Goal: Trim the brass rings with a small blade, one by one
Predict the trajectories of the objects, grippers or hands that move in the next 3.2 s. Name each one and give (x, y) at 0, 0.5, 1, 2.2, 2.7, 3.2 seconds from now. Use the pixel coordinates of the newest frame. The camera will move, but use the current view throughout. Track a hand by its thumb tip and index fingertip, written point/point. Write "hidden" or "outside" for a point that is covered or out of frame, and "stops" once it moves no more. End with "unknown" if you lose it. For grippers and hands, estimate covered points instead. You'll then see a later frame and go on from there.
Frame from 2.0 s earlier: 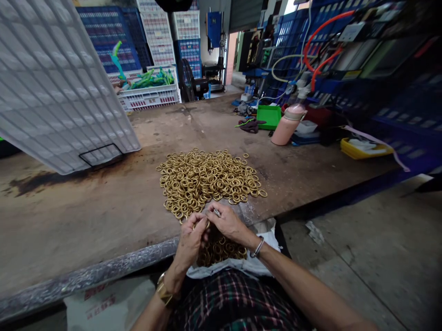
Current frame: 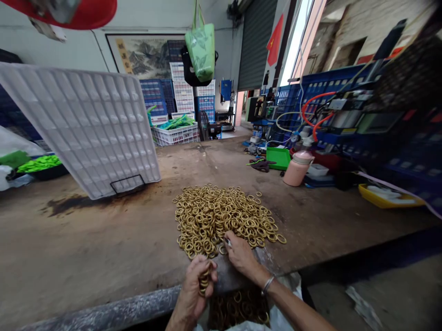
small trimming blade: (227, 241) (236, 240) (234, 255) (226, 260) (226, 261) (233, 248)
handful of brass rings: (204, 279) (205, 277) hidden hidden hidden (229, 301)
brass ring: hidden (224, 248) (223, 253) (222, 259) (222, 260) (236, 283)
left hand: (209, 260)/(210, 265) (210, 255)/(207, 257) (222, 252)/(222, 257) (223, 256)/(222, 264) (222, 256)/(221, 268) (238, 282)/(235, 296)
right hand: (229, 244)/(224, 243) (228, 237)/(227, 243) (225, 251)/(224, 256) (230, 266)/(224, 262) (231, 266)/(224, 260) (238, 254)/(232, 248)

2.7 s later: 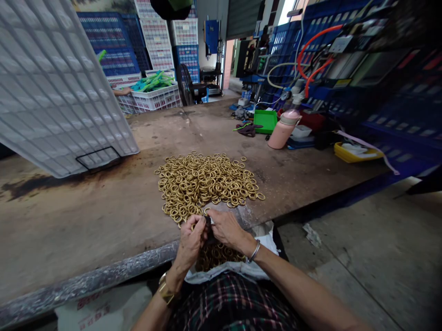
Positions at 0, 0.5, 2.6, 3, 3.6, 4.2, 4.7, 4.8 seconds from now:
small trimming blade: (210, 221) (217, 209) (230, 265) (232, 262) (235, 257) (227, 225) (227, 224) (224, 226)
brass ring: (205, 221) (218, 237) hidden hidden hidden hidden hidden hidden
left hand: (205, 218)/(205, 227) (219, 237)/(217, 247) (227, 287)/(219, 300) (227, 287)/(219, 300) (224, 257)/(228, 251) (215, 237)/(214, 241) stops
right hand: (215, 224)/(208, 220) (221, 213)/(216, 209) (225, 267)/(224, 273) (214, 249)/(214, 248) (225, 256)/(230, 265) (216, 227)/(217, 233) (216, 224)/(217, 235) (213, 227)/(215, 236)

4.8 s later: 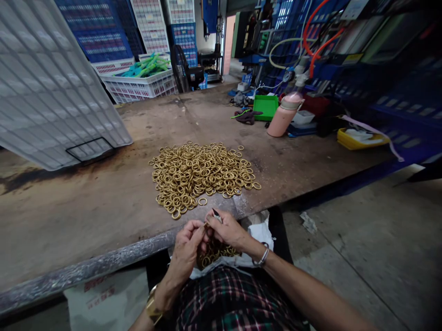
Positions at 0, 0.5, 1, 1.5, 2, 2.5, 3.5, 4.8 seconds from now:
small trimming blade: (217, 216) (217, 218) (209, 230) (209, 207) (204, 200) (207, 217) (202, 222) (202, 209)
brass ring: (207, 224) (206, 226) (203, 229) (206, 229) (193, 229) hidden hidden hidden
brass ring: (202, 201) (202, 201) (202, 201) (202, 201) (200, 210) (197, 219) (195, 220) hidden
left hand: (206, 226)/(206, 231) (206, 228)/(205, 232) (205, 229)/(202, 233) (206, 235)/(205, 241) (193, 225)/(196, 225) (194, 219)/(195, 224) (194, 221)/(196, 229) (186, 209)/(188, 212)
right hand: (205, 217)/(208, 226) (209, 218)/(208, 226) (213, 233)/(206, 231) (214, 210)/(210, 206) (206, 203)/(205, 199) (200, 217)/(199, 218) (206, 227)/(200, 224) (198, 209)/(195, 209)

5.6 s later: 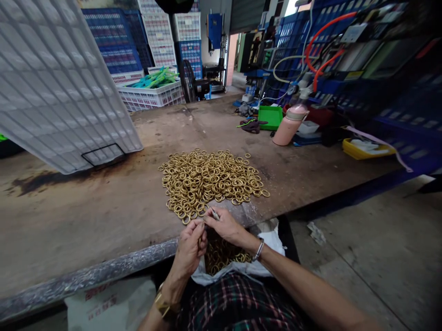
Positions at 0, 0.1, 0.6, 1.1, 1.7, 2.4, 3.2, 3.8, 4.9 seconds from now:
small trimming blade: (215, 214) (214, 215) (209, 225) (208, 224) (211, 211) (213, 203) (211, 215) (213, 215) (213, 219)
brass ring: (204, 221) (203, 221) (203, 223) (203, 223) (208, 231) hidden hidden hidden hidden
left hand: (205, 222)/(204, 227) (205, 222)/(204, 228) (203, 222)/(201, 227) (203, 222)/(202, 231) (204, 232)/(203, 239) (191, 221)/(193, 225) (198, 219)/(199, 223) (201, 223)/(204, 224) (200, 221)/(199, 227)
right hand: (205, 217)/(207, 222) (205, 218)/(206, 222) (212, 228)/(207, 229) (213, 228)/(207, 226) (213, 215)/(209, 212) (207, 204)/(202, 205) (203, 214)/(200, 221) (203, 214)/(207, 224) (208, 220)/(204, 223)

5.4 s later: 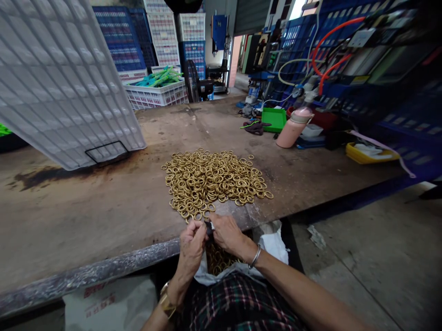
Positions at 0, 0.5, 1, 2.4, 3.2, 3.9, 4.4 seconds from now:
small trimming blade: (211, 226) (214, 205) (221, 212) (224, 212) (216, 224) (209, 213) (219, 207)
handful of brass rings: hidden (198, 245) (198, 236) hidden hidden (196, 239) hidden
left hand: (206, 224)/(206, 233) (200, 223)/(201, 228) (202, 217)/(202, 219) (214, 222)/(212, 229) (214, 225)/(212, 235) (198, 224)/(199, 224) unknown
right hand: (215, 225)/(210, 222) (215, 208)/(215, 204) (215, 211)/(212, 211) (215, 212)/(216, 221) (223, 226)/(216, 224) (210, 217)/(208, 211) (211, 213)/(211, 216)

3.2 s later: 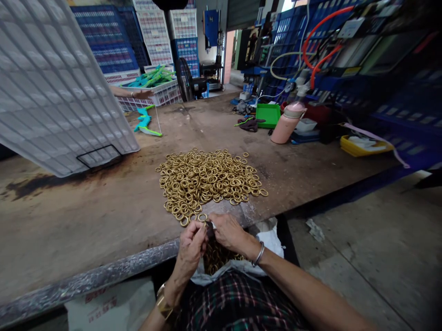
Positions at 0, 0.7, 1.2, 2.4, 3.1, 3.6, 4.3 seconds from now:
small trimming blade: (211, 225) (205, 214) (213, 208) (213, 214) (210, 225) (207, 212) (196, 201)
brass ring: hidden hidden (204, 218) (203, 222) (202, 224) (204, 227) hidden
left hand: (207, 227)/(206, 237) (191, 227)/(192, 226) unknown
right hand: (218, 227)/(211, 225) (205, 218)/(204, 212) (205, 215)/(206, 217) (204, 215)/(207, 226) (209, 226)/(207, 230) (212, 216)/(208, 215) (198, 203)/(197, 200)

